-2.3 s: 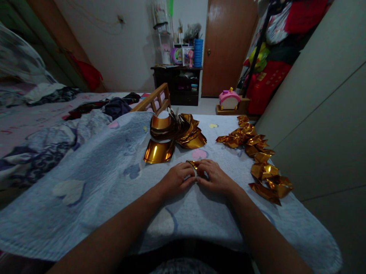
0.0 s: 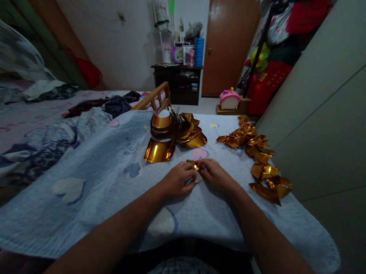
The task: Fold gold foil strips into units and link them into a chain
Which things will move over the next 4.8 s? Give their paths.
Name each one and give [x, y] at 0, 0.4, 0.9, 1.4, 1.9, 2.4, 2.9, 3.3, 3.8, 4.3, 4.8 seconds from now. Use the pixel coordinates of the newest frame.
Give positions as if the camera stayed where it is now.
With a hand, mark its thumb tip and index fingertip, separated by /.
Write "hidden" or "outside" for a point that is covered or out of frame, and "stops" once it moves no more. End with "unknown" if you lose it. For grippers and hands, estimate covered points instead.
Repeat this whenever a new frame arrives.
left hand: [193, 182]/[196, 182] [196, 179]/[196, 181] [198, 179]/[195, 180] [195, 177]/[196, 177] stops
right hand: [202, 171]/[197, 170] [201, 171]/[198, 173] [203, 174]/[198, 177] [200, 175]/[199, 176] [200, 174]/[198, 175] [199, 175]/[198, 175] [198, 175]/[197, 173] [197, 175]/[197, 173] [195, 175]/[196, 172] [196, 174]/[195, 171] [201, 175]/[195, 171]

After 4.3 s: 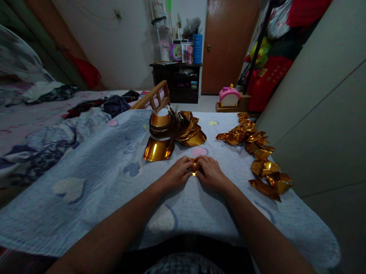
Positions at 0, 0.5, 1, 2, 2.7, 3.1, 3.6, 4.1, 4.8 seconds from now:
left hand: [193, 173]/[196, 172] [193, 173]/[196, 173] [191, 173]/[196, 173] [192, 172]/[193, 173] [188, 166]/[189, 160] [188, 167]/[191, 161] [184, 165]/[191, 162] [184, 158]/[189, 157] [186, 165]/[192, 162]
right hand: [196, 171]/[194, 169] [201, 173]/[195, 169] [208, 172]/[199, 165] [198, 172]/[200, 171] [197, 175]/[199, 171] [200, 171]/[200, 170] [198, 173]/[200, 171] [200, 169]/[200, 170] [197, 171]/[198, 170]

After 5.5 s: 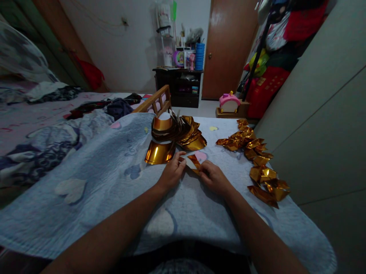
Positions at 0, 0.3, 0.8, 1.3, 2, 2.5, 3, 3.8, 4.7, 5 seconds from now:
left hand: [186, 160]/[187, 155] [187, 157]/[188, 158] [189, 164]/[186, 157] [191, 166]/[191, 165] [190, 165]/[190, 161] [190, 165]/[184, 153] [188, 161]/[186, 160] [189, 166]/[187, 158] [190, 167]/[190, 165] [189, 169]/[191, 167]
right hand: [201, 174]/[200, 175] [201, 175]/[198, 177] [202, 172]/[200, 172] [201, 170]/[202, 162] [203, 171]/[200, 164] [200, 169]/[199, 165] [200, 168]/[201, 166] [202, 168]/[202, 167] [202, 169]/[203, 167] [203, 170]/[202, 171]

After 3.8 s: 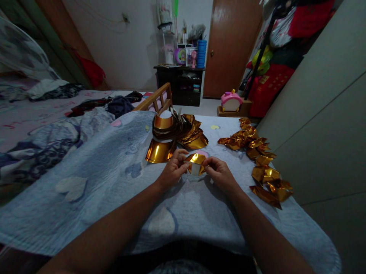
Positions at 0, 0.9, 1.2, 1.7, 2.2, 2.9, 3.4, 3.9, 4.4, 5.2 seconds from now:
small folded gold foil sheet: [196, 164] [196, 165] [197, 166] [194, 165] [196, 161] [197, 160] [196, 162] [197, 164] [197, 168] [196, 172]
left hand: [191, 165]/[188, 157] [191, 166]/[191, 164] [190, 168]/[192, 166] [187, 167]/[188, 165] [187, 168]/[190, 166] [193, 163]/[191, 164] [192, 163]/[189, 168] [193, 165]/[187, 165] [195, 168]/[195, 162] [196, 170]/[196, 166]
right hand: [204, 167]/[204, 166] [203, 168]/[204, 166] [205, 170]/[203, 170] [200, 173]/[200, 169] [202, 169]/[202, 167] [202, 166]/[203, 166] [202, 166]/[204, 167] [203, 167]/[206, 163] [200, 169]/[201, 165] [197, 172]/[197, 169]

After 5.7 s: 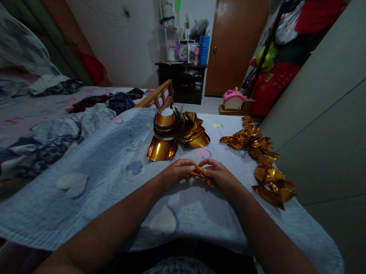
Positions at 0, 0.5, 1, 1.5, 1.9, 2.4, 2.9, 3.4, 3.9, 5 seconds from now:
left hand: [197, 170]/[200, 172] [199, 169]/[199, 173] [199, 169]/[199, 166] [197, 167]/[196, 167] [199, 171]/[197, 170] [195, 164]/[192, 165] [193, 164]/[192, 165] [190, 169]/[192, 171] [192, 175]/[193, 176] [192, 170]/[195, 169]
right hand: [201, 172]/[200, 167] [200, 170]/[200, 170] [198, 172]/[200, 173] [198, 173]/[200, 174] [198, 173]/[201, 175] [201, 169]/[203, 172] [206, 168]/[204, 169] [208, 170]/[206, 170] [204, 174]/[202, 174] [200, 170]/[205, 165]

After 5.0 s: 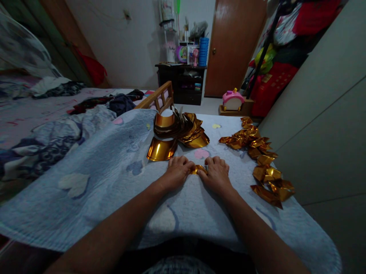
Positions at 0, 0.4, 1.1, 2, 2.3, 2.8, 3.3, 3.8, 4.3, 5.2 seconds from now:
small folded gold foil sheet: [197, 170] [197, 170] [197, 170] [198, 168] [199, 169] [199, 171] [200, 170] [203, 173] stops
left hand: [191, 170]/[194, 170] [191, 171]/[194, 170] [186, 170]/[191, 166] [191, 173]/[192, 172] [194, 174]/[196, 173] [193, 177]/[197, 178] [202, 178]/[204, 175] [202, 177]/[207, 176] [201, 178]/[206, 178] [198, 177]/[207, 175]
right hand: [199, 170]/[205, 166] [205, 170]/[207, 164] [210, 171]/[209, 165] [207, 174]/[204, 170] [207, 175]/[205, 172] [209, 175]/[207, 175] [209, 175]/[207, 175] [209, 169]/[208, 165] [205, 167]/[205, 161] [215, 173]/[208, 163]

